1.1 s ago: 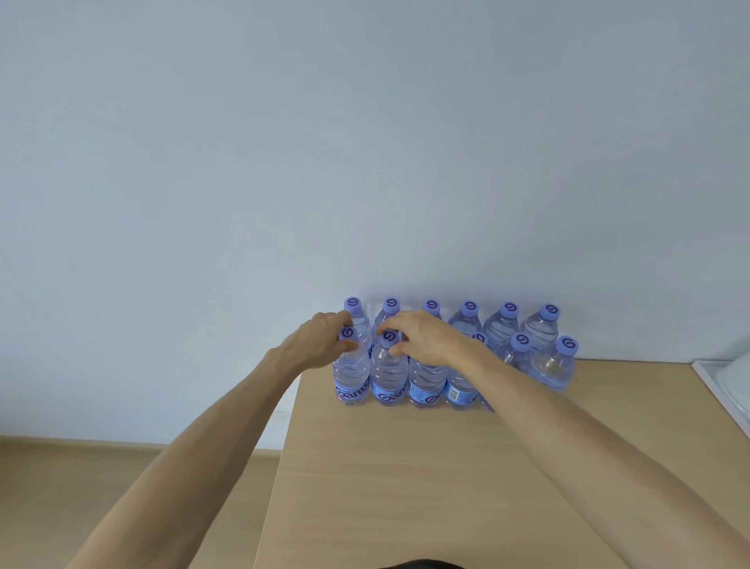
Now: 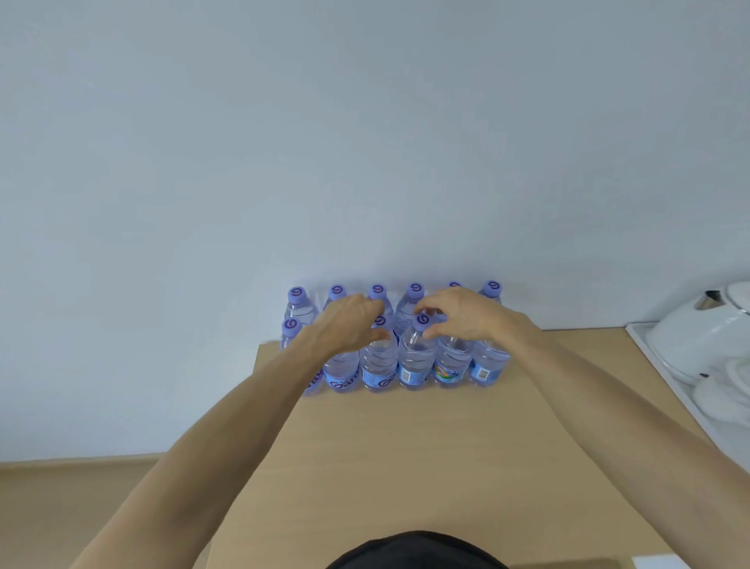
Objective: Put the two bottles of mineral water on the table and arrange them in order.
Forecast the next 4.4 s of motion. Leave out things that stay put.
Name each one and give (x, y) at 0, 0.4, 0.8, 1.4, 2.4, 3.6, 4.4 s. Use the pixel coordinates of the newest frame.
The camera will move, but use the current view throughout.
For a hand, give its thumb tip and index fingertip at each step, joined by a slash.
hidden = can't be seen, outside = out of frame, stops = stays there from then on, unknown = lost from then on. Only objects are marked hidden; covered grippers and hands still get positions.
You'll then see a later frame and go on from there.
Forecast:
water bottle with blue label: (452, 357) (452, 357) (452, 357) (456, 354) (469, 353) stops
left hand: (387, 330)/(372, 316) (384, 330)/(374, 314) (385, 331)/(376, 315) (419, 331)/(418, 307) (424, 329)/(423, 316) (424, 330)/(426, 315) (473, 325)/(466, 309)
right hand: (420, 333)/(415, 311) (421, 330)/(412, 310) (420, 333)/(414, 311) (446, 331)/(445, 303) (461, 333)/(459, 314) (461, 334)/(458, 311) (502, 332)/(493, 311)

